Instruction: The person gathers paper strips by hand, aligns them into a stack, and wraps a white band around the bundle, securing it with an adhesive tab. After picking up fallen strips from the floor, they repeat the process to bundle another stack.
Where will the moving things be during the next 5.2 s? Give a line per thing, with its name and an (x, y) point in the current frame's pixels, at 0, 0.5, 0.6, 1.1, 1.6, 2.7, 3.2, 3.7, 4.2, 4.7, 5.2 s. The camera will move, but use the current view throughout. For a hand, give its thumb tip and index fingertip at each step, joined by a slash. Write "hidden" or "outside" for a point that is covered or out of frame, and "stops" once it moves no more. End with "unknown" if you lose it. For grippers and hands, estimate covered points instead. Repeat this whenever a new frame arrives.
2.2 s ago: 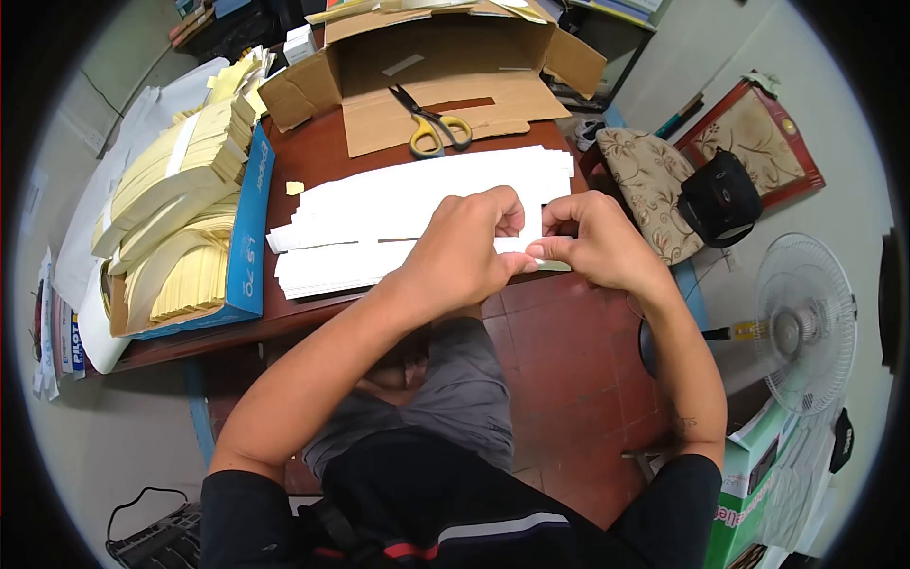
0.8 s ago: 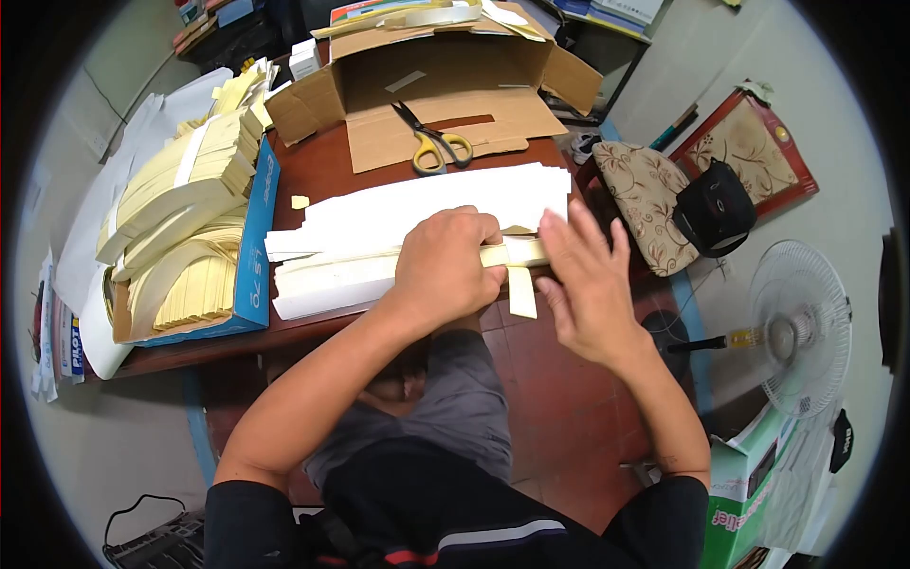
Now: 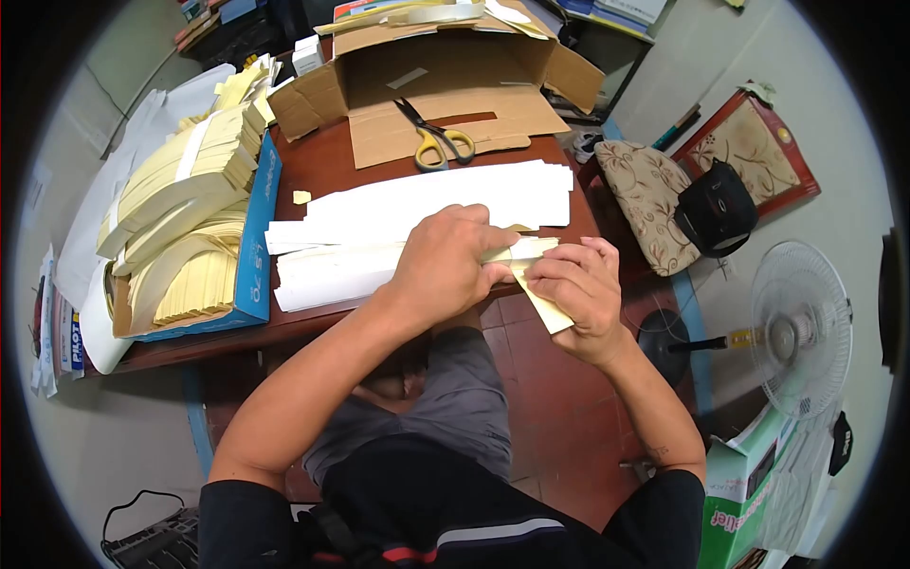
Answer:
bundle of yellow and white paper strips: (387, 267) (386, 264) (386, 264) (388, 265) (387, 266) (267, 155) (303, 276) (367, 336) (375, 436) (370, 437) (362, 437)
white paper band with yellow backing: (537, 294) (540, 305) (538, 307) (523, 314) (519, 312) (422, 62) (417, 219) (412, 382) (453, 467) (448, 467) (438, 469)
left hand: (508, 276)/(515, 235) (508, 270)/(512, 239) (508, 270)/(510, 241) (507, 264)/(502, 238) (506, 271)/(506, 242) (222, 82)/(307, 61) (228, 237)/(293, 190) (338, 321)/(382, 284) (419, 422)/(429, 409) (414, 420)/(419, 416) (411, 420)/(423, 411)
right hand: (544, 302)/(537, 286) (544, 306)/(537, 293) (540, 307)/(536, 297) (561, 331)/(543, 311) (528, 274)/(530, 260) (457, 89)/outside (322, 376)/(365, 264) (354, 428)/(363, 355) (436, 421)/(422, 399) (432, 418)/(426, 407) (445, 423)/(425, 426)

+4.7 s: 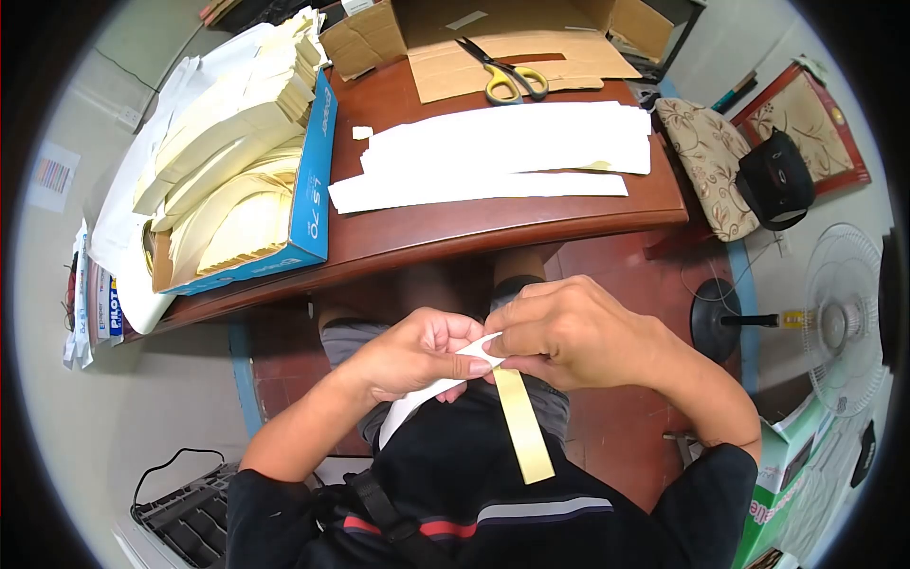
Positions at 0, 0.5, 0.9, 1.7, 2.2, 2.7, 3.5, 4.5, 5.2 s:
bundle of yellow and white paper strips: (438, 385) (427, 386) (431, 388) (678, 177) (454, 147) (473, 202) (478, 208) (471, 206) (467, 207)
white paper band with yellow backing: (522, 421) (509, 422) (521, 420) (647, 315) (627, 273) (602, 265) (600, 262) (607, 191) (609, 200)
left hand: (488, 366)/(492, 363) (484, 367)/(496, 358) (491, 367)/(497, 361) (611, 211)/(595, 186) (612, 187)/(609, 158) (583, 207)/(594, 180) (578, 214)/(599, 190) (587, 217)/(595, 192) (579, 214)/(606, 193)
right hand: (509, 365)/(504, 351) (520, 372)/(500, 374) (515, 372)/(513, 374) (648, 236)/(662, 246) (622, 216)/(625, 220) (605, 236)/(607, 232) (609, 230)/(614, 229) (613, 199)/(615, 188) (620, 214)/(609, 186)

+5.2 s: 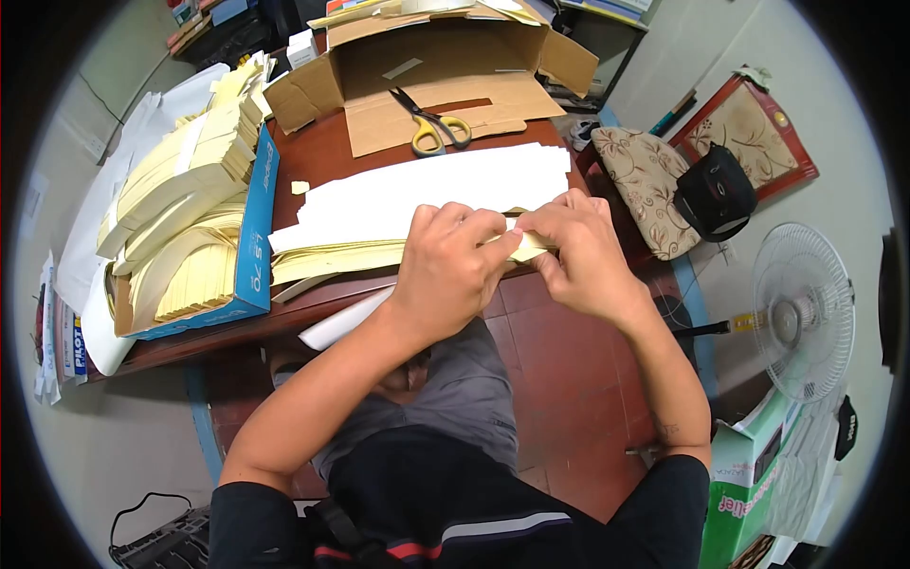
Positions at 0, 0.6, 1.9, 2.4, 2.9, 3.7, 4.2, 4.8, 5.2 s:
bundle of yellow and white paper strips: (391, 259) (362, 275) (397, 241) (414, 240) (413, 239) (420, 244) (403, 243) (487, 296) (407, 336)
white paper band with yellow backing: (523, 242) (535, 237) (537, 255) (538, 260) (545, 246) (540, 238) (536, 225) (552, 278) (438, 286)
left hand: (495, 257)/(518, 236) (444, 269)/(468, 229) (493, 281)/(521, 232) (524, 249)/(539, 236) (527, 253)/(537, 236) (528, 260)/(545, 202) (521, 251)/(524, 216) (535, 276)/(548, 253) (426, 299)/(433, 264)
right hand: (536, 253)/(524, 228) (544, 253)/(535, 226) (551, 249)/(544, 219) (549, 257)/(551, 249) (548, 247)/(547, 239) (542, 256)/(545, 228) (542, 243)/(540, 215) (556, 256)/(552, 239) (485, 300)/(483, 260)

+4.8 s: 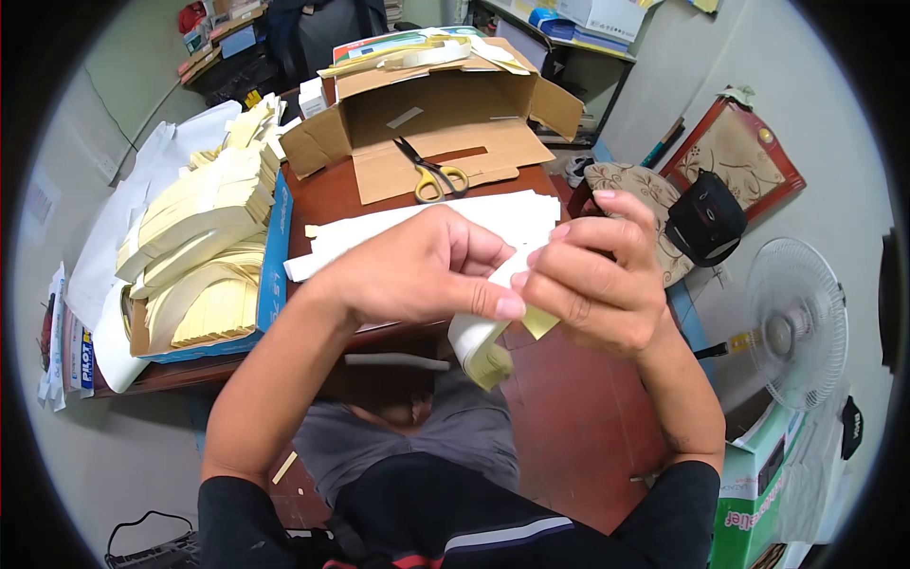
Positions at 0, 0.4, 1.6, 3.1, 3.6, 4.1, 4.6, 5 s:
bundle of yellow and white paper strips: (481, 330) (420, 365) (389, 371) (381, 363) (410, 384) (483, 389) (494, 387) (496, 390)
white paper band with yellow backing: (535, 313) (439, 323) (400, 331) (435, 354) (462, 359) (517, 381) (523, 380) (515, 378)
short yellow paper strip: hidden hidden hidden hidden (416, 449) (429, 454) (369, 420) hidden
left hand: (519, 312)/(533, 293) (430, 334)/(436, 304) (391, 331)/(404, 306) (425, 333)/(462, 269) (457, 329)/(495, 309) (443, 428)/(432, 413) (352, 389)/(348, 393) (368, 436)/(361, 415)
right hand: (539, 294)/(532, 282) (482, 335)/(479, 300) (427, 343)/(416, 325) (468, 348)/(426, 328) (484, 376)/(470, 345) (524, 386)/(530, 380) (528, 387)/(533, 383) (527, 384)/(531, 375)

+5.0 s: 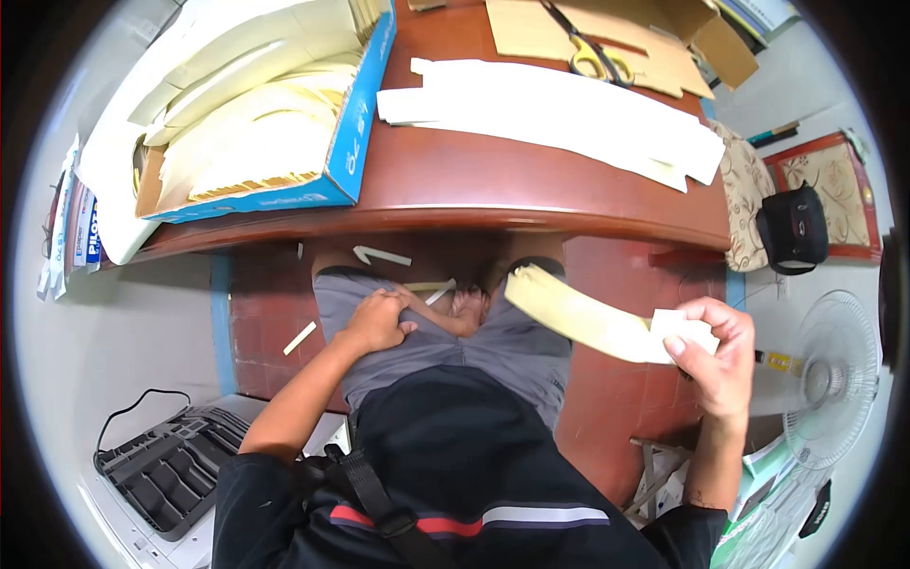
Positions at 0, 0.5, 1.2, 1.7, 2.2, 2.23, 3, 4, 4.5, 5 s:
bundle of yellow and white paper strips: (604, 326) (658, 248) (586, 153) (579, 155) (583, 152) (583, 152) (583, 152) (583, 152) hidden hidden
white paper band with yellow backing: (665, 331) (824, 234) (698, 181) (689, 196) (688, 205) (688, 205) (688, 205) (688, 205) hidden hidden
short yellow paper strip: (424, 286) (424, 286) (424, 286) (424, 286) (424, 286) (424, 286) (424, 286) (424, 286) (424, 286) (425, 314)
left hand: (413, 330)/(411, 304) (480, 257)/(515, 151) (525, 157)/(535, 79) (521, 167)/(519, 81) (506, 158)/(516, 77) (504, 158)/(516, 77) (311, 291)/(304, 287) (251, 407)/(240, 395) (273, 362)/(270, 358) (284, 369)/(274, 367)
right hand: (667, 341)/(670, 330) (836, 271)/(819, 198) (693, 195)/(706, 169) (675, 221)/(711, 169) (658, 310)/(680, 273) (643, 310)/(664, 277) (445, 245)/(465, 236) (425, 282)/(457, 294) (362, 301)/(366, 285) (405, 319)/(408, 303)

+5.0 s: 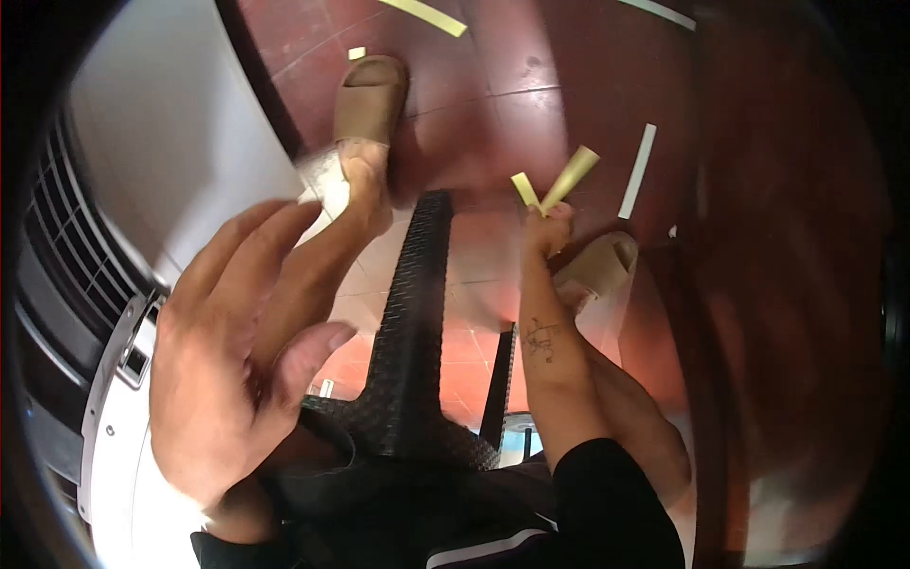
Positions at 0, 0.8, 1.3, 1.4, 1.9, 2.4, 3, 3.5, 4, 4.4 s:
short yellow paper strip: (529, 195) (517, 207) (615, 181) (614, 177) (618, 172) (587, 8) (594, 8) (437, 33) (460, 37) (662, 376)
short yellow paper strip: (567, 179) (500, 182) (640, 143) (639, 150) (637, 142) outside outside (411, 6) (450, 1) hidden
short white paper strip: (637, 171) (637, 171) (642, 162) (626, 158) (605, 194) hidden hidden hidden hidden hidden
short pale yellow paper strip: (424, 13) (424, 13) (424, 13) (424, 13) (424, 13) (424, 13) (424, 13) (399, 4) (431, 8) hidden
left hand: (341, 337)/(294, 212) (372, 344)/(343, 206) (365, 341)/(318, 208) (360, 343)/(316, 210) (333, 347)/(299, 212) (303, 352)/(267, 208) (305, 348)/(272, 204) (304, 339)/(272, 203) (266, 377)/(227, 223) unknown
right hand: (527, 208)/(553, 205) (524, 209)/(526, 209) (623, 166)/(642, 168) (615, 169)/(632, 170) (618, 166)/(628, 166) (601, 5)/outside (601, 3)/outside (440, 25)/(441, 14) (428, 41)/(435, 30) outside

